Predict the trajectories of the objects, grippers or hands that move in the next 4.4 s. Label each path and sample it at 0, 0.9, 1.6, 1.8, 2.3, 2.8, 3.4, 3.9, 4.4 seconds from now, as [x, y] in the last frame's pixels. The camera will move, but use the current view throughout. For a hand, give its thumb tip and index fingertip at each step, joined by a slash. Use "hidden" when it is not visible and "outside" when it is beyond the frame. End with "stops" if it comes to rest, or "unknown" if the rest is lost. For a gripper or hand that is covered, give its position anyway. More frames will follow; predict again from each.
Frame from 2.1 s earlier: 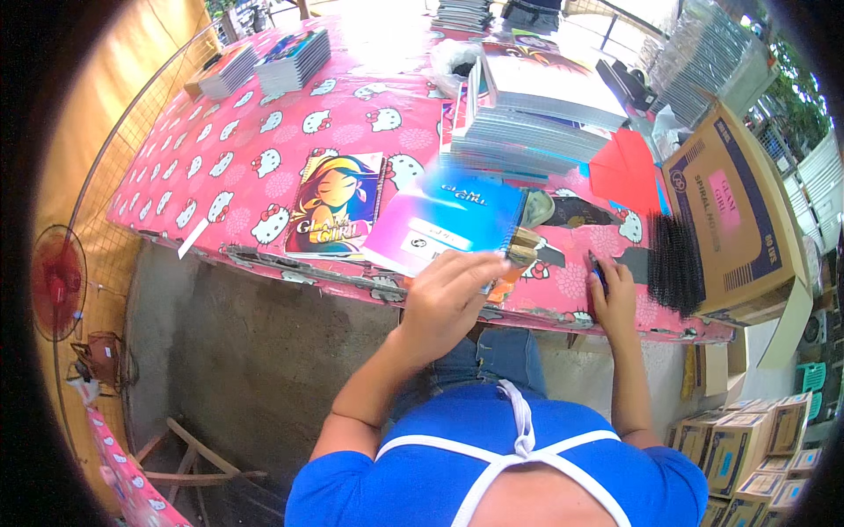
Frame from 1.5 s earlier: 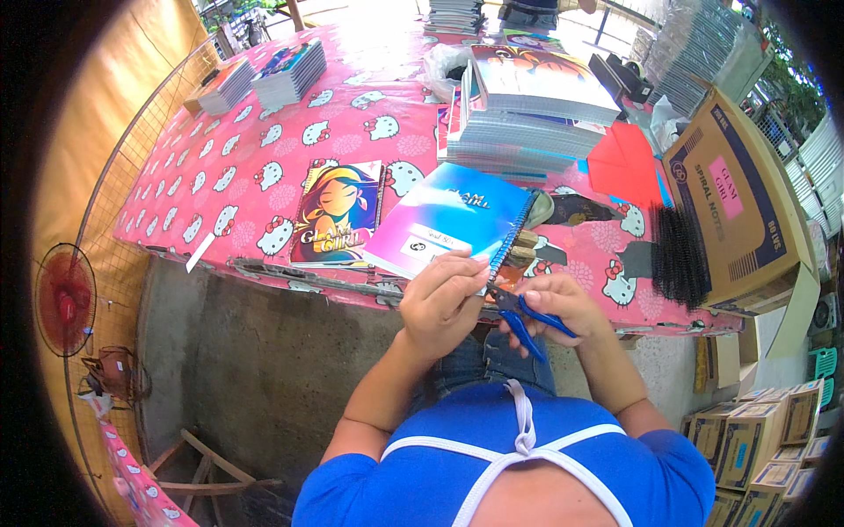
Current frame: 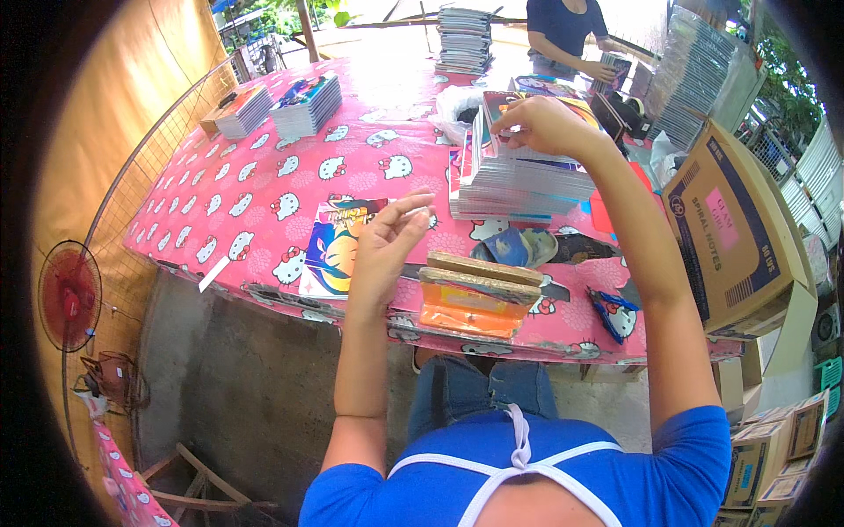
Glam Girl spiral notebook: [547, 119] [529, 239] [502, 269] [502, 269] [489, 264] stops
blue slide slipper: [517, 248] [517, 248] [517, 248] [517, 248] [517, 248] [517, 248] [526, 246] [594, 251] [564, 240]
black spiral coil: hidden hidden hidden hidden [609, 278] [609, 278] [587, 288] [578, 281] [554, 270]
left hand: [426, 215]/[430, 197] [469, 226]/[460, 186] [457, 259]/[383, 201] [542, 282]/[531, 220] [547, 281]/[542, 269] [546, 280]/[542, 266] [542, 287]/[529, 274] [540, 281]/[523, 267] [518, 272]/[504, 245]
right hand: [513, 145]/[495, 130] [576, 277]/[580, 255] [645, 250]/[655, 249] [657, 247]/[661, 247] [579, 286]/[582, 265] [573, 289]/[574, 276] [552, 255]/[549, 228] [580, 263]/[578, 237] [561, 261]/[560, 226]

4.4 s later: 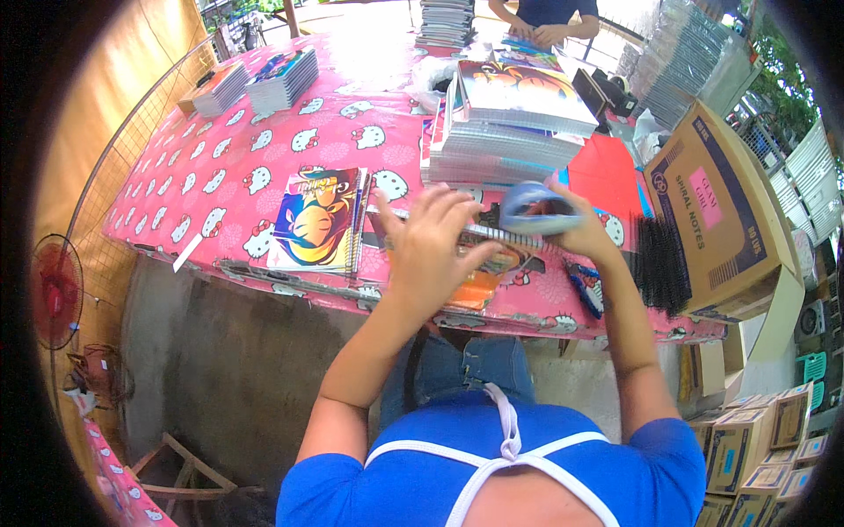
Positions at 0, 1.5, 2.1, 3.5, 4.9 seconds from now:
Glam Girl spiral notebook: [455, 240] [463, 242] [458, 241] [429, 231] [316, 210]
Glam Girl spiral notebook: [524, 95] [524, 95] [524, 95] [524, 95] [482, 194]
blue-handled cutting pliers: [584, 285] hidden [577, 282] [493, 324] [593, 284]
blue slide slipper: [538, 211] [462, 195] [502, 214] stops
black spiral coil: [527, 241] [474, 225] [458, 222] [488, 241] hidden
left hand: [488, 242]/[473, 213] [404, 224]/[390, 197] [391, 212]/[384, 198] [452, 291]/[462, 280] [414, 188]/[414, 162]
right hand: [537, 234]/[535, 197] [489, 215]/[484, 179] [575, 302]/[592, 269] [509, 320]/[492, 321] [549, 224]/[556, 202]

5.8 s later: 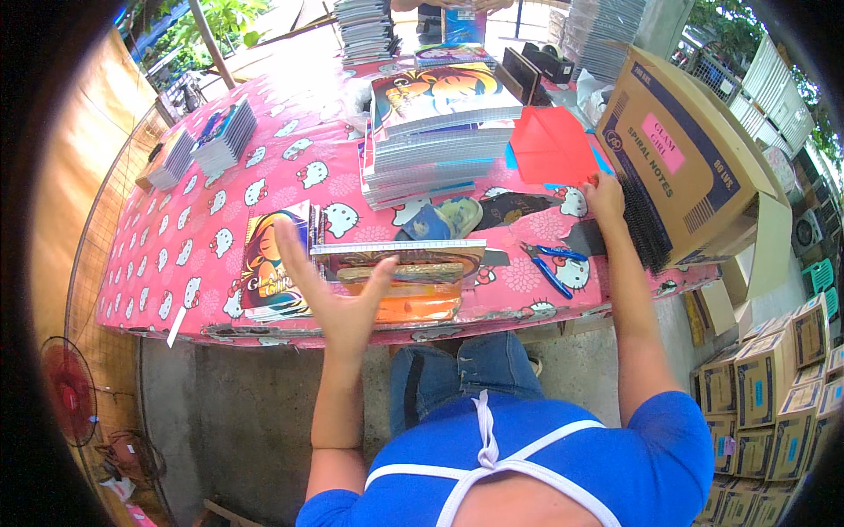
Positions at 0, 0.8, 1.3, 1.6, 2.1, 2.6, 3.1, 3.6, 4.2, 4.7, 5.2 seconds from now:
Glam Girl spiral notebook: [400, 261] [396, 259] [393, 261] [399, 260] [392, 260] [398, 267] [400, 264] [407, 261] [306, 257] [373, 258] [332, 241]
blue-handled cutting pliers: [550, 262] [550, 262] [550, 262] [550, 262] [550, 262] [550, 262] [550, 262] [541, 261] [535, 261] [455, 322] [496, 264]
blue slide slipper: [442, 220] [442, 220] [442, 220] [438, 219] [488, 205] [483, 182] [460, 174] [434, 171] [425, 224] stops
black spiral coil: hidden [524, 236] [508, 244] [509, 251] [497, 247] [483, 242] [436, 244] [417, 248] [312, 249] [428, 256] [326, 229]
left hand: [390, 262]/[299, 221] [455, 255]/[443, 242] [457, 263]/[439, 249] [464, 265]/[443, 249] [464, 262]/[435, 251] [419, 263]/[389, 250] [384, 255]/[347, 229] [332, 254]/[329, 239] [299, 350]/[265, 352] [419, 313]/[417, 302] [282, 282]/[267, 277]
right hand: [580, 184]/[587, 178] [495, 244]/[491, 223] [482, 255]/[480, 239] [462, 228]/[454, 205] [502, 222]/[494, 197] [473, 219]/[464, 187] [443, 226]/[427, 189] [420, 217]/[406, 188] [535, 277]/[544, 240] [471, 338]/[466, 302] [506, 284]/[508, 259]

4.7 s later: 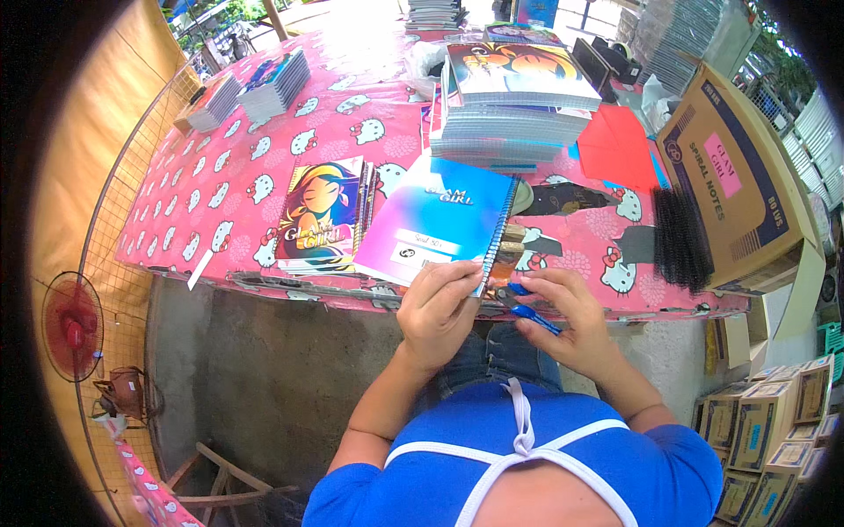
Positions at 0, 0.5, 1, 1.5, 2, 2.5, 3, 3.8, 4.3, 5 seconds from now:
Glam Girl spiral notebook: [439, 221] [403, 195] [324, 199] [359, 196] [334, 170] [318, 215] stops
Glam Girl spiral notebook: [518, 71] [518, 71] [518, 71] [523, 67] [517, 70] [524, 71] [492, 182] [463, 233] stops
blue-handled cutting pliers: [525, 306] [568, 252] [591, 266] stops
black spiral coil: [500, 231] [400, 181] [342, 204] hidden hidden hidden hidden hidden hidden hidden
left hand: [474, 288]/[477, 276] [335, 230]/[319, 223] [319, 143]/[292, 124] [389, 200]/[344, 181] [334, 196]/[330, 164] [366, 208]/[352, 179] [417, 183]/[413, 147] [521, 246]/[518, 198] [523, 227]/[517, 215] [536, 231]/[523, 218]
right hand: [523, 323]/[526, 285] [562, 275]/[567, 250] [553, 155]/[556, 130] [483, 101]/[462, 90] [482, 98]/[459, 85] [482, 85]/[458, 66] [549, 213]/[554, 175] [535, 274]/[539, 245] [654, 199]/[654, 199] [586, 229]/[583, 213]

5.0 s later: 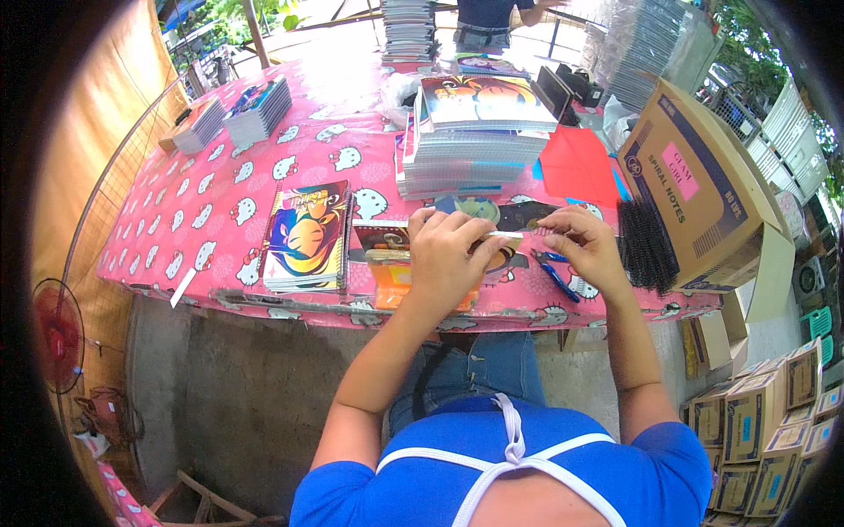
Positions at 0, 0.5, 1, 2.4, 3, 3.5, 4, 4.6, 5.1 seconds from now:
Glam Girl spiral notebook: [435, 245] [436, 241] [430, 249] [444, 245] [435, 247] [440, 246] [403, 230] [410, 230] [381, 204]
blue-handled cutting pliers: [553, 269] [553, 269] [553, 269] [553, 269] hidden hidden [553, 272] [492, 303] [517, 266]
blue slide slipper: [467, 211] [467, 211] [467, 211] [449, 192] [428, 170] [427, 212] [441, 208] stops
black spiral coil: [561, 235] [555, 237] [522, 253] [494, 234] [463, 235] [451, 232] [460, 236] [466, 240] [369, 203]
left hand: [500, 241]/[487, 230] [499, 240]/[490, 232] [489, 257]/[476, 240] [441, 247]/[417, 230] [378, 231]/[363, 212] [366, 233]/[363, 222] [437, 302]/[440, 287] [444, 294]/[446, 279] [339, 248]/[328, 249]
right hand: [547, 238]/[543, 223] [533, 245]/[527, 234] [515, 240]/[511, 229] [481, 224]/[475, 192] [447, 209]/[429, 182] [470, 227]/[464, 195] [551, 289]/[558, 261] [495, 325]/[493, 288] [517, 288]/[516, 268]

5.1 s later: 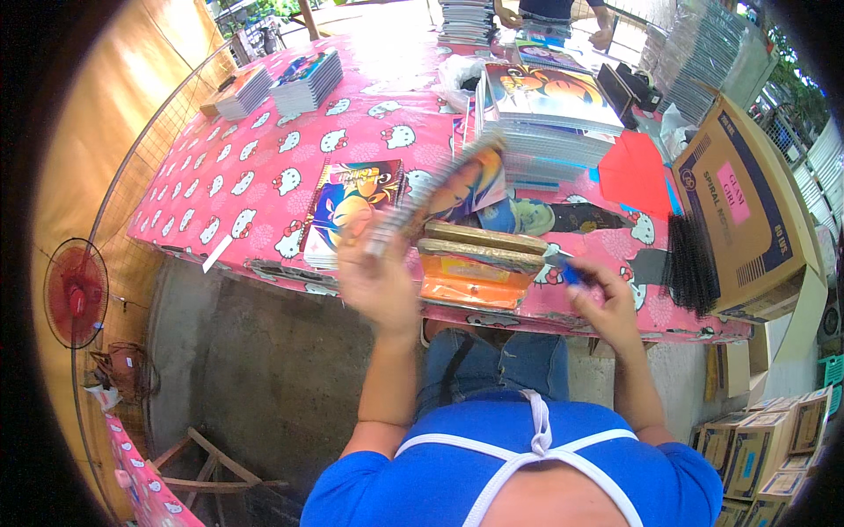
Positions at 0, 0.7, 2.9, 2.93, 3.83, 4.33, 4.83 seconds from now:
Glam Girl spiral notebook: [442, 191] [348, 212] stops
Glam Girl spiral notebook: [550, 96] [561, 95] [537, 235] [537, 236] [495, 240] [497, 238] [479, 236]
blue-handled cutting pliers: [570, 270] [603, 275] stops
left hand: [393, 232]/[381, 231] [430, 204]/[416, 186] [463, 223]/[468, 199] [464, 223]/[468, 199] [429, 199]/[417, 180] [547, 244]/[539, 200] [561, 254]/[552, 243]
right hand: [568, 293]/[568, 272] [515, 119]/[498, 103] [583, 253]/[594, 223] [583, 254]/[591, 229] [660, 223]/[671, 225] [671, 217]/[671, 205] [588, 245]/[587, 230]

